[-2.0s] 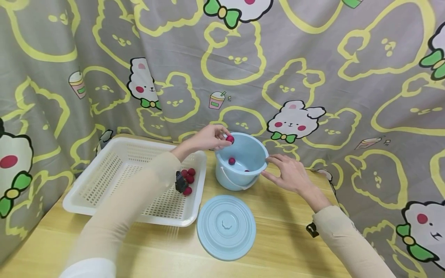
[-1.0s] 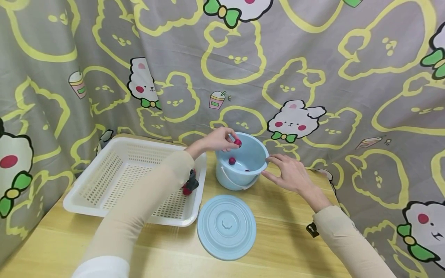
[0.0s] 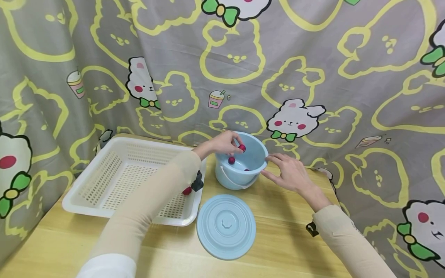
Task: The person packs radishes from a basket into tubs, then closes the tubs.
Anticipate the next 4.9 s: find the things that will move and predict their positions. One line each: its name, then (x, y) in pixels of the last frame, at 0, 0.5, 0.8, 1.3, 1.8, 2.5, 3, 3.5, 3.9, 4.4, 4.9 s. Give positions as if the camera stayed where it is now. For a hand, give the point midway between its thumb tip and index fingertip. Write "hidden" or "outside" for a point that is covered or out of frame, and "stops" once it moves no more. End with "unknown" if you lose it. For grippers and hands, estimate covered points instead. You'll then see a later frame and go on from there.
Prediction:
left hand: (243, 150) (241, 148) (240, 149) (231, 147) (215, 146) (195, 150) (185, 155) (179, 162) (177, 166) (177, 170) (180, 171)

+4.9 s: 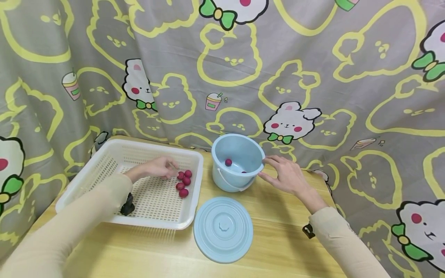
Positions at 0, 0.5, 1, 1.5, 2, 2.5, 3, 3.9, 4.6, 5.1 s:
small red radish: (181, 175) (181, 175) (180, 175) (180, 176) (179, 175) (177, 171) (175, 165) (184, 156) (201, 153) (213, 147)
left hand: (177, 173) (179, 175) (179, 176) (180, 179) (179, 178) (177, 174) (175, 168) (184, 157) (202, 155) (215, 149)

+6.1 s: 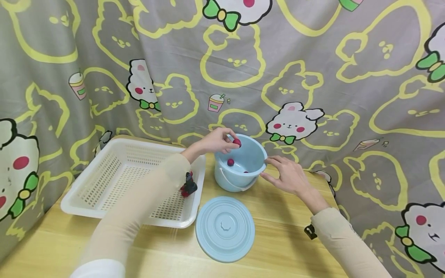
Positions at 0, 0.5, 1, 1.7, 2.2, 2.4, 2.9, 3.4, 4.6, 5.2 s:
small red radish: (236, 143) (239, 148) (243, 154) hidden hidden hidden hidden hidden hidden hidden
left hand: (238, 144) (241, 149) (242, 153) (234, 151) (221, 150) (214, 152) (194, 159) (184, 168) (182, 179) (183, 184)

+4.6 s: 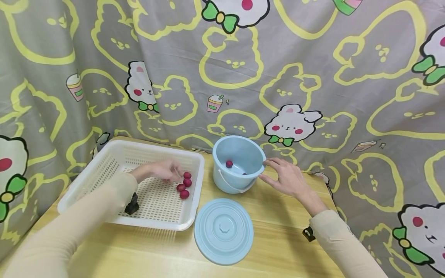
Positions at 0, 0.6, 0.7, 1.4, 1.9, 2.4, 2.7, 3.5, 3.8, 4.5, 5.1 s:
small red radish: (181, 188) (181, 188) (181, 187) (181, 186) (180, 184) (177, 175) (178, 171) (191, 164) (199, 159) (220, 146) (232, 147)
left hand: (181, 181) (181, 186) (181, 186) (181, 190) (179, 187) (177, 177) (176, 173) (190, 164) (198, 159) (220, 146) (232, 147)

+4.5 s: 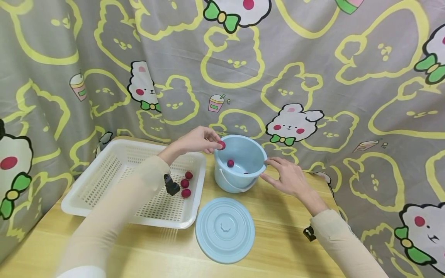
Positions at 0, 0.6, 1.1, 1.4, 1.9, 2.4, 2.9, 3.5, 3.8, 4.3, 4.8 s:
small red radish: (221, 145) (233, 146) (236, 150) (238, 152) (242, 157) (242, 158) hidden hidden hidden hidden hidden
left hand: (221, 146) (233, 146) (237, 150) (239, 152) (243, 158) (243, 158) (241, 156) (232, 154) (223, 154) (207, 156) (191, 163)

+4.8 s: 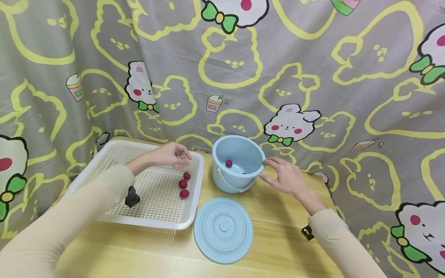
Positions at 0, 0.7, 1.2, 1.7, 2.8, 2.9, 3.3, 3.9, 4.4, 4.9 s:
small red radish: (183, 184) (183, 184) (183, 184) (183, 184) (183, 183) (182, 182) (181, 175) (187, 166) (194, 161) (205, 154)
left hand: (189, 163) (180, 177) (179, 182) (181, 184) (181, 186) (181, 185) (180, 177) (185, 168) (193, 162) (205, 155)

